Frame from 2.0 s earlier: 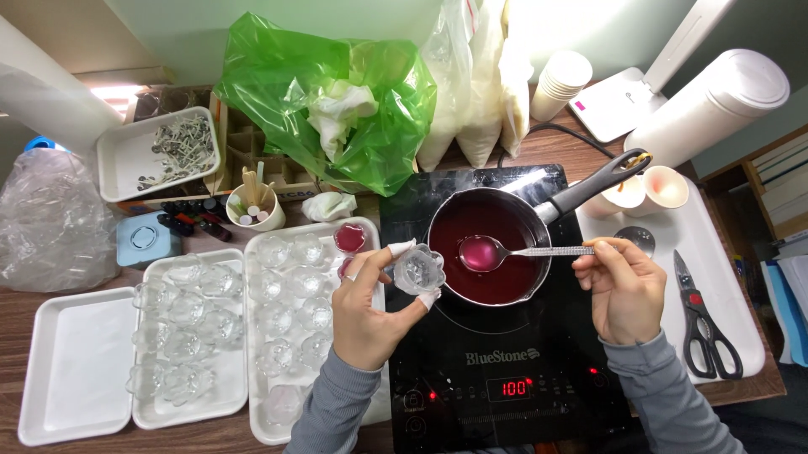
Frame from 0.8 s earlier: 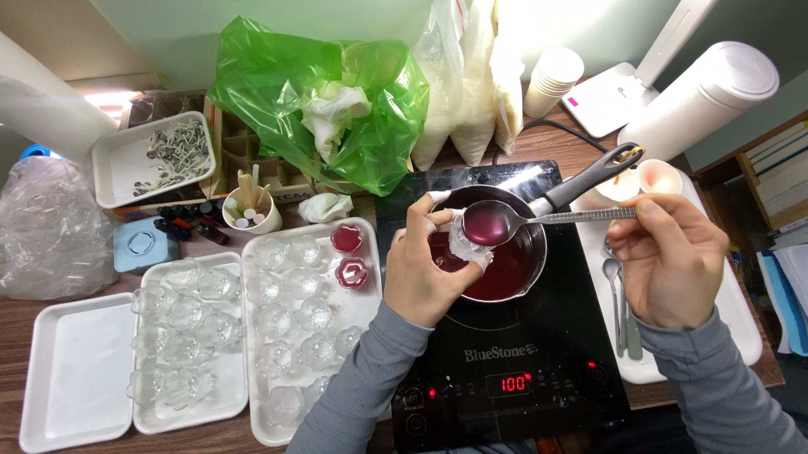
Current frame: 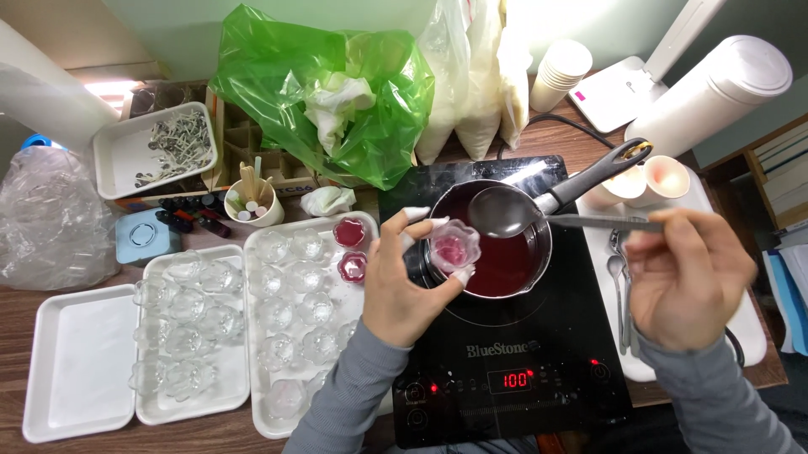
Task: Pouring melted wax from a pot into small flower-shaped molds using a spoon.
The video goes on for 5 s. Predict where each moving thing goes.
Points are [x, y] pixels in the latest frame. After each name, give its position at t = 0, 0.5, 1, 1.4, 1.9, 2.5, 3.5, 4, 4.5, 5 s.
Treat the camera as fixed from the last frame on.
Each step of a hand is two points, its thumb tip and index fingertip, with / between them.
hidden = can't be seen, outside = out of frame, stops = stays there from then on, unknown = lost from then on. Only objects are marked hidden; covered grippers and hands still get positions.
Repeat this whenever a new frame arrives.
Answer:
metal spoon with patterned handle: [566, 221] [524, 244] [544, 227] [559, 207] [545, 218] [536, 239] [516, 241] [557, 209] [548, 208] [551, 225]
clear flower-shaped mold: [453, 246] [416, 267] [432, 258] [462, 240] [475, 240] [459, 239] [425, 246] [441, 242] [475, 235] [469, 234]
left hand: [461, 274]/[417, 211] [428, 290]/[377, 239] [440, 282]/[396, 227] [471, 266]/[428, 206] [485, 261]/[441, 200] [469, 262]/[421, 203] [439, 269]/[386, 218] [451, 267]/[403, 211] [489, 256]/[441, 195] [484, 257]/[428, 195]
right hand: [678, 228]/[660, 234] [601, 237]/[589, 232] [633, 218]/[621, 214] [669, 190]/[648, 194] [647, 208]/[627, 209] [647, 256]/[637, 249] [594, 228]/[582, 226] [656, 198]/[642, 200] [653, 189]/[631, 192] [666, 224]/[648, 222]

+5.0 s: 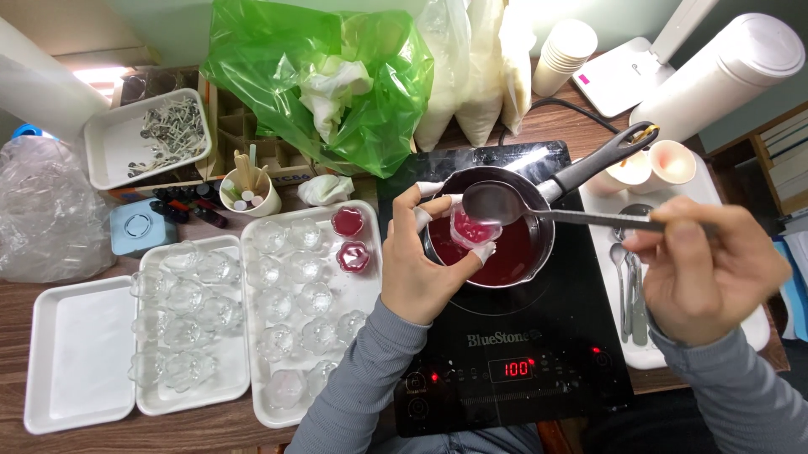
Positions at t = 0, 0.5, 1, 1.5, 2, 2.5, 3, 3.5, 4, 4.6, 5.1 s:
metal spoon with patterned handle: [558, 217] [577, 193] [529, 228] [535, 225] [568, 191] [553, 210] [556, 219] [547, 223] [539, 226] [577, 189] [552, 204]
clear flower-shaped mold: [473, 227] [460, 229] [430, 231] [431, 230] [462, 228] [469, 229] [463, 230] [438, 232] [437, 234] [467, 229] [474, 231]
left hand: [489, 250]/[431, 186] [467, 257]/[418, 196] [446, 254]/[388, 200] [447, 255]/[389, 201] [472, 254]/[423, 196] [482, 252]/[430, 193] [475, 255]/[423, 197] [453, 258]/[396, 204] [451, 259]/[395, 204] [475, 255]/[426, 195] [486, 253]/[437, 191]
right hand: [681, 216]/[661, 214] [690, 193]/[673, 205] [611, 221]/[598, 218] [621, 213]/[608, 212] [680, 176]/[661, 172] [664, 201]/[643, 203] [645, 225]/[660, 214] [637, 213]/[613, 218] [624, 210]/[606, 213] [689, 170]/[663, 177] [667, 179]/[637, 190]

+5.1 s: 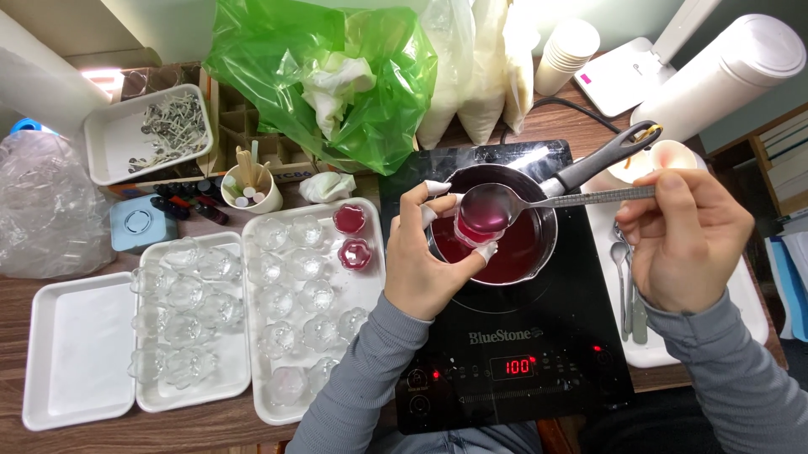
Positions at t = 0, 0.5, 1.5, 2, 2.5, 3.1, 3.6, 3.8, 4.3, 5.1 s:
metal spoon with patterned handle: [555, 202] [562, 226] [549, 223] [543, 226] [581, 194] [556, 200] [545, 238] [574, 203] [556, 213] [558, 211]
clear flower-shaped mold: [477, 228] [472, 226] [456, 224] [453, 224] [458, 223] [472, 224] [470, 224] [467, 223] [455, 223] [450, 221]
left hand: [489, 250]/[441, 188] [484, 251]/[433, 189] [467, 253]/[416, 194] [464, 250]/[413, 196] [469, 248]/[421, 193] [484, 246]/[435, 186] [480, 249]/[432, 189] [478, 252]/[430, 192] [467, 250]/[418, 196] [461, 249]/[411, 192]
right hand: [671, 177]/[641, 189] [692, 230]/[671, 220] [634, 207]/[615, 210] [628, 207]/[610, 210] [689, 171]/[667, 182] [667, 174]/[639, 188] [656, 259]/[646, 249] [715, 190]/[681, 199] [647, 195]/[627, 200] [650, 190]/[632, 193]

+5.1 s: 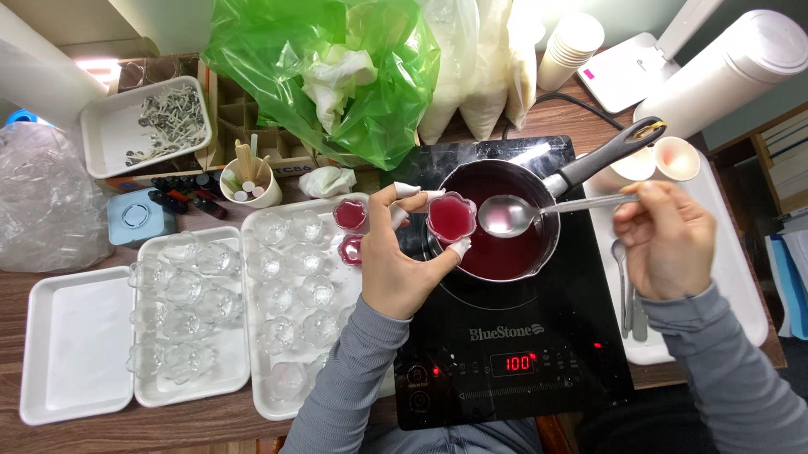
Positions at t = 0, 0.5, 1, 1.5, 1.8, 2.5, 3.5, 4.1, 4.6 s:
metal spoon with patterned handle: [558, 208] [553, 186] [533, 231] [556, 199] [545, 199] [433, 241] [388, 287] [376, 298] [373, 302]
clear flower-shaped mold: [451, 217] [464, 219] [460, 221] [454, 225] [437, 236] [325, 294] [322, 302] [330, 299] [333, 299]
left hand: [462, 245]/[411, 188] [478, 242]/[428, 187] [475, 243]/[422, 189] [470, 250]/[416, 194] [459, 258]/[403, 203] [366, 304]/[308, 264] [351, 314]/[318, 282] [358, 312]/[321, 280] [361, 309]/[324, 284]
right hand: [650, 187]/[633, 190] [659, 156]/[634, 170] [645, 266]/[637, 256] [698, 187]/[663, 196] [653, 176]/[633, 190] [527, 207]/[507, 217] [452, 282]/[447, 274] [429, 302]/[426, 296] [423, 312]/[422, 306]

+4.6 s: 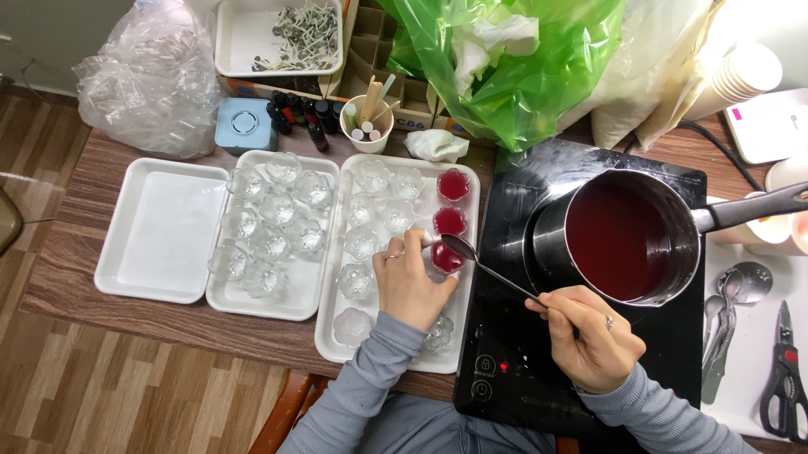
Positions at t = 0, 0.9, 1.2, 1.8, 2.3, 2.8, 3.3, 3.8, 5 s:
metal spoon with patterned handle: [492, 272] [494, 272] [494, 270] [494, 270] [491, 271] [496, 269] [496, 300] [560, 324] [703, 269]
clear flower-shaped mold: [435, 284] [435, 284] [435, 284] [435, 284] [437, 290] [438, 290] [427, 285] [478, 291] [571, 296]
left hand: [454, 275]/[427, 238] [454, 276]/[430, 241] [455, 278]/[428, 238] [452, 294]/[416, 251] [451, 310]/[426, 259] [449, 309]/[422, 256] [440, 306]/[404, 244] [491, 319]/[441, 247] [588, 329]/[569, 267]
right hand: [548, 300]/[548, 294] [550, 297]/[550, 291] [551, 295]/[551, 290] [551, 294]/[550, 290] [545, 298]/[545, 292] [554, 287]/[551, 284] [584, 317]/[578, 307] [689, 389]/[680, 369] outside/[774, 300]

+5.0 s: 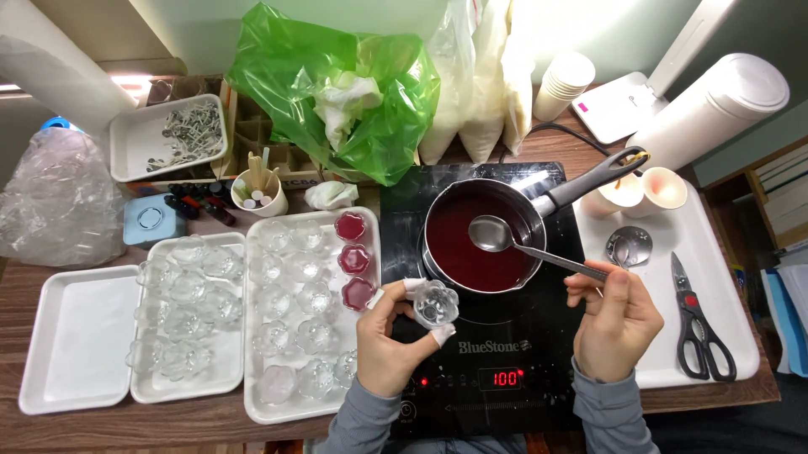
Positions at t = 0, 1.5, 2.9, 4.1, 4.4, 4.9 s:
metal spoon with patterned handle: [537, 253] [565, 218] [554, 233] [535, 241] [561, 221] [554, 220]
clear flower-shaped mold: [434, 304] [458, 242] [450, 251] [437, 271] [457, 250] [477, 238]
left hand: [449, 328]/[424, 280] [471, 264]/[449, 216] [463, 276]/[436, 226] [447, 297]/[421, 250] [466, 274]/[445, 222] [492, 254]/[467, 207]
right hand: [619, 271]/[591, 264] [666, 222]/[641, 228] [649, 240]/[629, 238] [620, 242]/[602, 240] [658, 222]/[638, 221] [659, 217]/[633, 223]

